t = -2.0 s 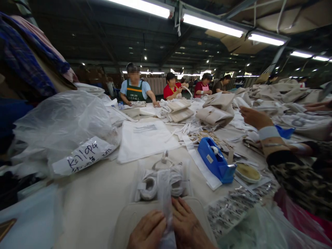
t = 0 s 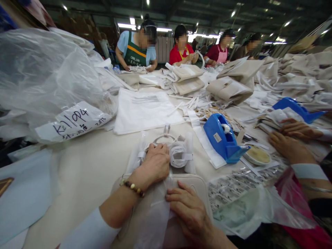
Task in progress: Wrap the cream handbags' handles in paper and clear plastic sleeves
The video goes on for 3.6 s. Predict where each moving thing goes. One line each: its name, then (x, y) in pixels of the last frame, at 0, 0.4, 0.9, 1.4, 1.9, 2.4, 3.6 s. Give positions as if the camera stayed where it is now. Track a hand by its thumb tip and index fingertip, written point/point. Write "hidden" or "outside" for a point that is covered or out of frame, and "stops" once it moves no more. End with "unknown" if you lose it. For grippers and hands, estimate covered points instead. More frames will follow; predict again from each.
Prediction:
cream handbag with coiled straps: (167, 192) (163, 194) (162, 196) (161, 197) (162, 196) (162, 198) (159, 195)
translucent wrapping strip: (157, 204) (159, 206) (160, 214) (158, 222) (162, 230) (160, 244) (163, 208)
left hand: (166, 162)/(168, 157) (160, 161)/(170, 152) (164, 200)/(170, 182) (163, 211)/(169, 190) (161, 242)/(168, 189) outside/(168, 185) (164, 246)/(168, 220)
right hand: (178, 206)/(168, 211) (176, 213)/(168, 224) (177, 219)/(168, 228) (174, 223)/(166, 231) unknown

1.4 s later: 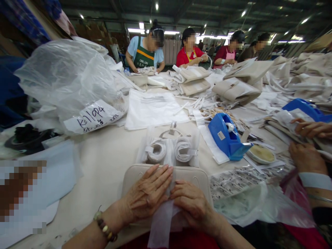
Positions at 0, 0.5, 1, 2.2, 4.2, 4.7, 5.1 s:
translucent wrapping strip: (164, 201) (167, 210) (165, 221) (169, 191) hidden hidden hidden
piece of clear tape: hidden hidden hidden hidden hidden (255, 153) (250, 162)
left hand: (169, 193)/(174, 177) (166, 220)/(173, 176) (166, 226)/(174, 174) (169, 222)/(173, 202) unknown

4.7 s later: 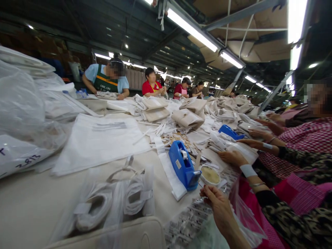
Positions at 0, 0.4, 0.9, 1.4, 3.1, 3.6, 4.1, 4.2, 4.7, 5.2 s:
translucent wrapping strip: hidden hidden outside (114, 248) hidden hidden (111, 246) (113, 247) (111, 247) (116, 241)
piece of clear tape: (202, 182) (201, 192) (103, 242) (108, 230) hidden hidden hidden hidden hidden hidden
piece of clear tape: hidden hidden hidden hidden hidden (200, 184) (195, 197) (182, 203) (106, 239) (113, 230)
right hand: (204, 187)/(203, 192) (202, 196)/(203, 198) outside (110, 231)/(113, 225) (190, 162)/(190, 167) (202, 188)/(200, 191) (199, 202)/(197, 202) (185, 227)/(183, 230) (117, 235)/(117, 241) (114, 233)/(119, 218)

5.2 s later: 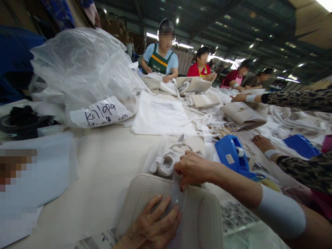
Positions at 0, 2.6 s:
cream handbag with coiled straps: (172, 197) (169, 189)
translucent wrapping strip: (177, 194) (171, 187)
left hand: (176, 227)/(182, 216) (169, 138)/(167, 125)
right hand: (180, 188)/(181, 179) (203, 200)/(206, 181)

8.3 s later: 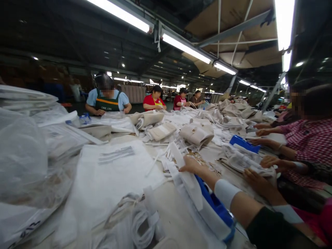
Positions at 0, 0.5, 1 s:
cream handbag with coiled straps: (150, 242) (150, 242) outside
long white paper sheet: (192, 194) (193, 194) (203, 229)
right hand: (180, 165)/(182, 162) (178, 164)/(181, 163) (209, 234)/(210, 231)

